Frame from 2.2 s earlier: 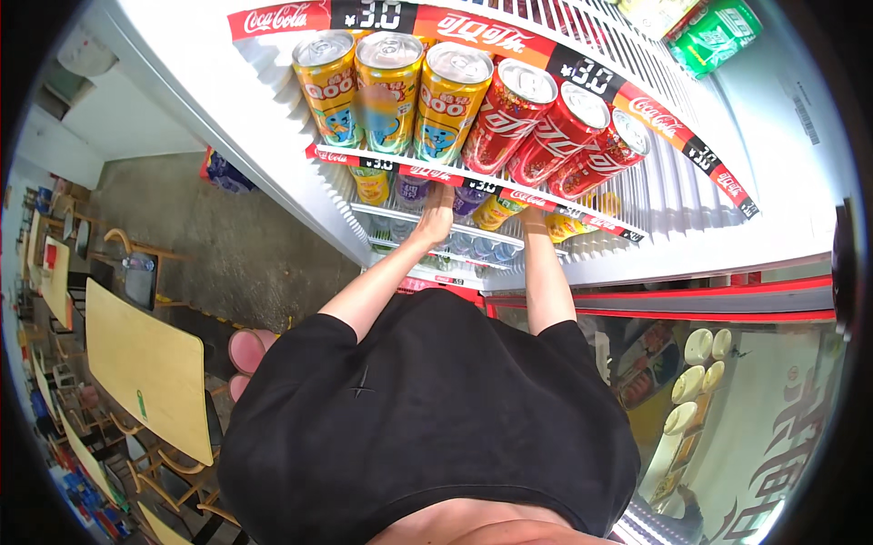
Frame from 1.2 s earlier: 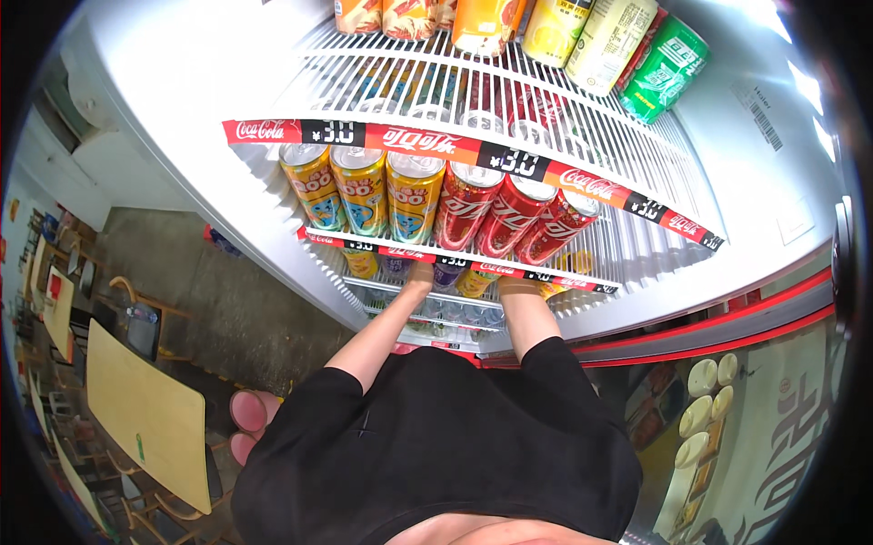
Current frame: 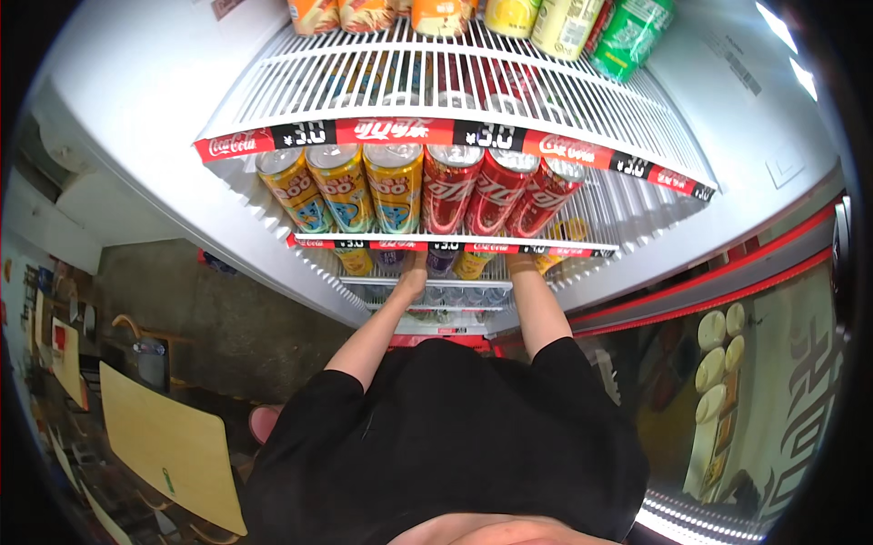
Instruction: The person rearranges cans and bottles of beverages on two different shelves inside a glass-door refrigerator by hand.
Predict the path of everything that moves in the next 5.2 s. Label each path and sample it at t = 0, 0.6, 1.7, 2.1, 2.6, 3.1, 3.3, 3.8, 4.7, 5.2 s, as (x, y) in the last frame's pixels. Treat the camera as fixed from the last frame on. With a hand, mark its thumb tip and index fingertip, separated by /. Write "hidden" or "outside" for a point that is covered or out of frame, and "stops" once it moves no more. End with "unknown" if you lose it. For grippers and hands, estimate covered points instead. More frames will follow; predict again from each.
left hand: (413, 248)/(415, 244) (457, 266)/(440, 241) (450, 264)/(415, 231) stops
right hand: (492, 240)/(494, 227) (486, 243)/(493, 234) (488, 262)/(519, 253) (486, 264)/(519, 255) (495, 266)/(522, 259) (530, 251)/(558, 255) (527, 252)/(555, 255) (519, 261)/(546, 257) stops

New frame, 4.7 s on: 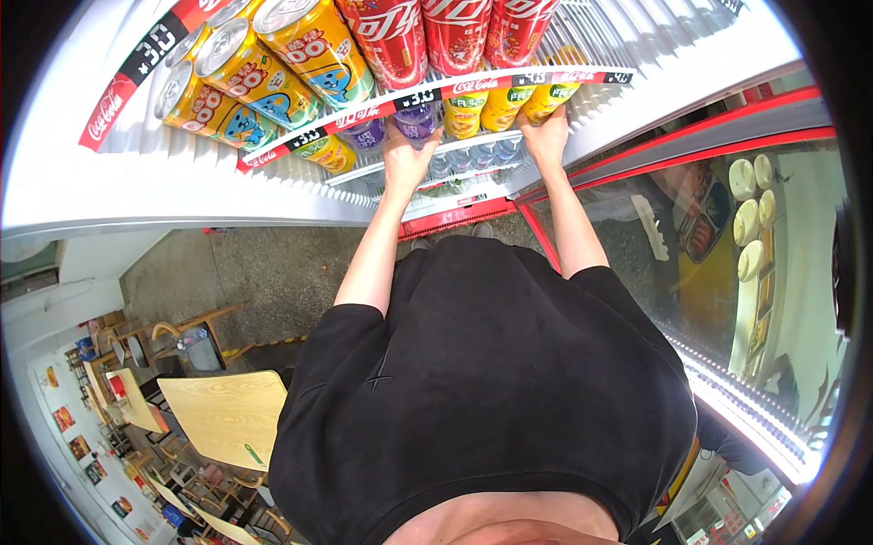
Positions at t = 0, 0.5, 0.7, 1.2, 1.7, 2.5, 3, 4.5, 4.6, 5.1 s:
left hand: (439, 134)/(396, 113) (440, 136)/(398, 117) (441, 135)/(399, 115) (445, 135)/(403, 117) (436, 187)/(408, 169) (476, 223)/(475, 217) (416, 181)/(413, 177) (378, 139)/(364, 133) (376, 138)/(362, 133) (373, 131)/(366, 131)
right hand: (517, 111)/(548, 103) (519, 115)/(549, 101) (519, 114)/(550, 99) (520, 118)/(552, 100) (540, 127)/(553, 127) (556, 104)/(557, 112) (547, 99)/(550, 107) (389, 170)/(394, 145) (390, 169)/(389, 146) (391, 168)/(380, 146)

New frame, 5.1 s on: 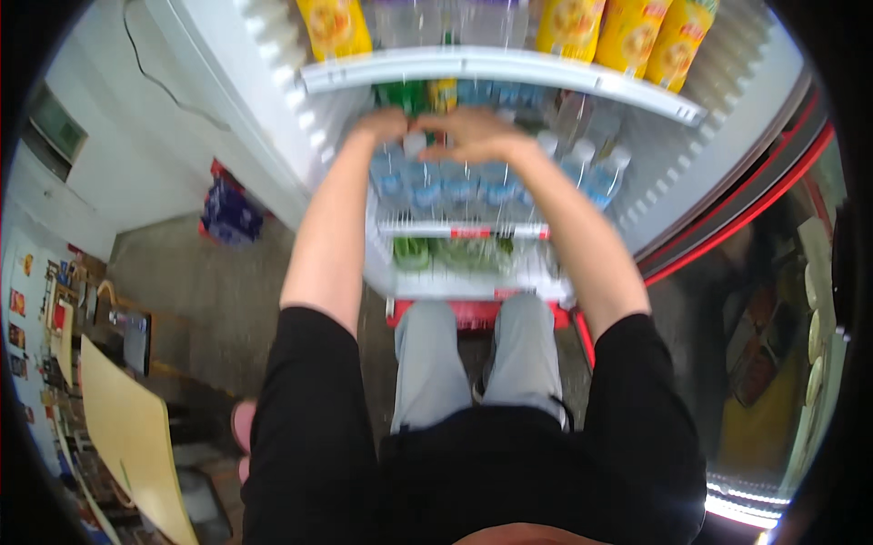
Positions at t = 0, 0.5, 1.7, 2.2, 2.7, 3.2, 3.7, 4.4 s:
small blue-label water bottle: (423, 177) (423, 177) (426, 177) (423, 161) (420, 148) (419, 151) stops
small blue-label water bottle: (460, 181) (460, 181) (463, 177) (457, 175) (454, 168) (450, 161) (431, 152) (431, 152)
left hand: (418, 134)/(410, 137) (411, 122)/(399, 127) (448, 124)/(425, 137) (431, 126)/(422, 117) (430, 113)/(417, 110) (448, 104)/(426, 112) (456, 107)/(429, 113) (459, 109)/(438, 109)
right hand: (427, 160)/(422, 131) (426, 158)/(424, 126) (446, 157)/(451, 136) (448, 146)/(458, 125) (447, 138)/(454, 120) (446, 124)/(454, 102) (472, 99)/(481, 102) (479, 114)/(487, 124)

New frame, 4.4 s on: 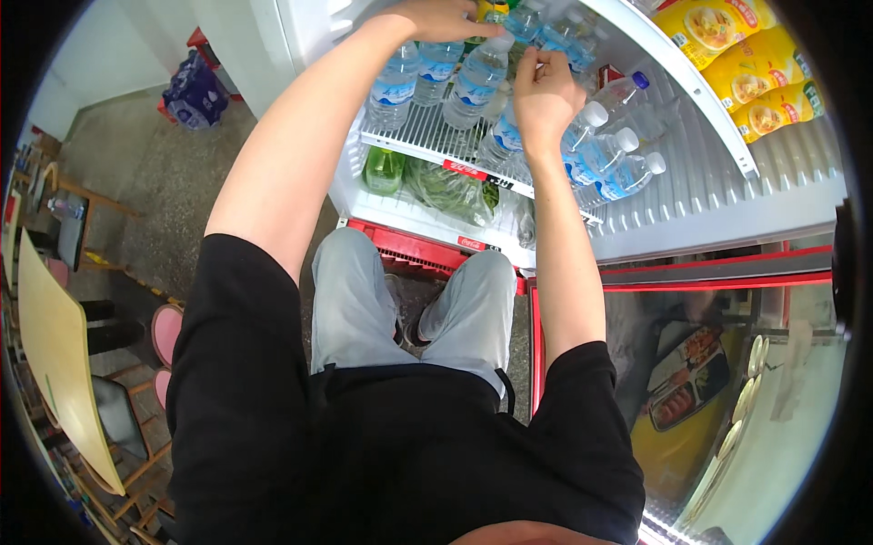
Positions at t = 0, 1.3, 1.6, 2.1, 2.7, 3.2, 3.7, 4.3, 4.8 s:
small blue-label water bottle: (507, 129) (466, 112) (459, 112) (449, 111) (465, 98) stops
small blue-label water bottle: (570, 139) (570, 139) (570, 139) (570, 139) (570, 139) (556, 144) (552, 141) (542, 139) (533, 138)
left hand: (510, 37)/(475, 30) (503, 30)/(480, 31) (497, 21)/(478, 29) (497, 3)/(465, 33) (497, 9)/(463, 24) (497, 19)/(467, 25) (491, 23)/(464, 22) (504, 16)/(467, 25) (496, 24)/(468, 20)
right hand: (528, 52)/(531, 65) (470, 39)/(479, 51) (466, 32)/(473, 44) (468, 24)/(474, 33) (482, 44)/(491, 43) (555, 83)/(564, 95) (566, 77)/(567, 98) (555, 68)/(553, 87) (540, 64)/(541, 85)

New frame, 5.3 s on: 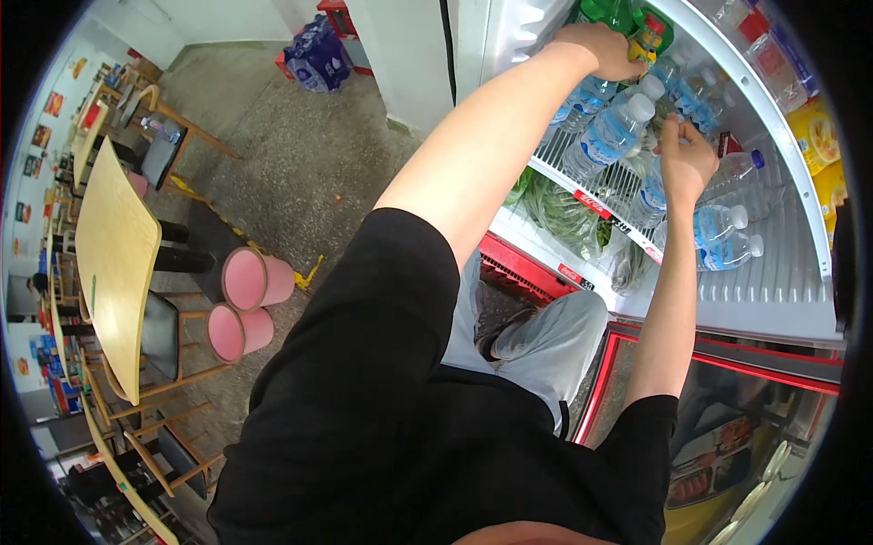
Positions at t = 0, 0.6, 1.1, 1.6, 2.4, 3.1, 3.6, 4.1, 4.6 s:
small blue-label water bottle: (653, 188) (656, 193) (666, 195) (669, 197) (660, 189) (646, 174) (646, 171) stops
right hand: (667, 113)/(665, 133) (674, 122)/(668, 142) (697, 139)/(684, 155) (702, 145)/(689, 165) (696, 137)/(681, 150) (683, 116)/(669, 130) stops

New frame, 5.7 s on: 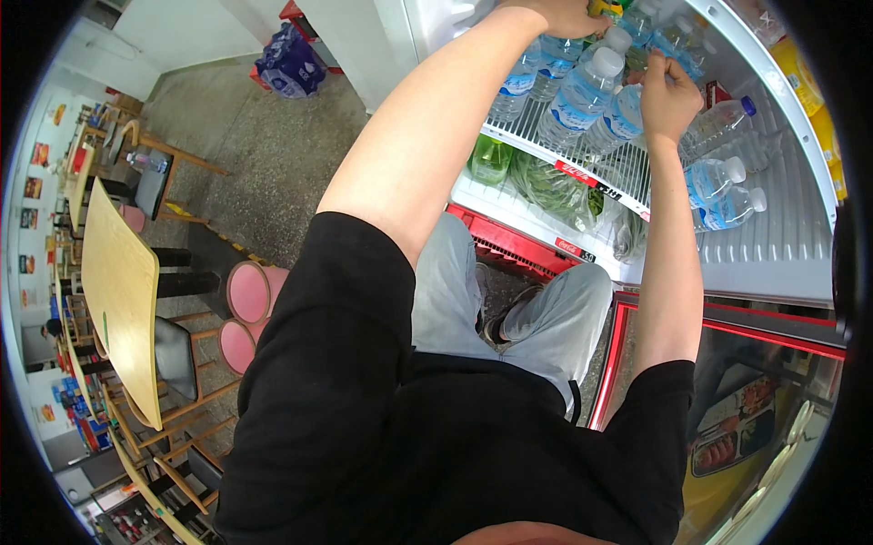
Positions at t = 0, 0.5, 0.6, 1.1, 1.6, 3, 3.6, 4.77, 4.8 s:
small blue-label water bottle: (555, 63) (551, 57) (557, 57) (558, 61) (557, 59) (562, 53) (557, 51) (575, 46) (575, 46)
small blue-label water bottle: (708, 181) (708, 181) (708, 181) (708, 181) (693, 186) (701, 155) (705, 160) (719, 174) (719, 175)
left hand: (610, 21)/(574, 19) (616, 22)/(580, 21) (610, 26)/(576, 21) (617, 37)/(576, 16) (619, 37)/(579, 18) (605, 27)/(565, 21) (614, 29)/(572, 22) (627, 13)/outside (639, 22)/(620, 1)
right hand: (651, 52)/(639, 67) (644, 52)/(638, 63) (641, 53)/(638, 68) (655, 75)/(662, 76) (710, 116)/(709, 134) (680, 112)/(684, 109) (711, 136)/(709, 127) (709, 111)/(712, 122) (709, 111)/(712, 120)

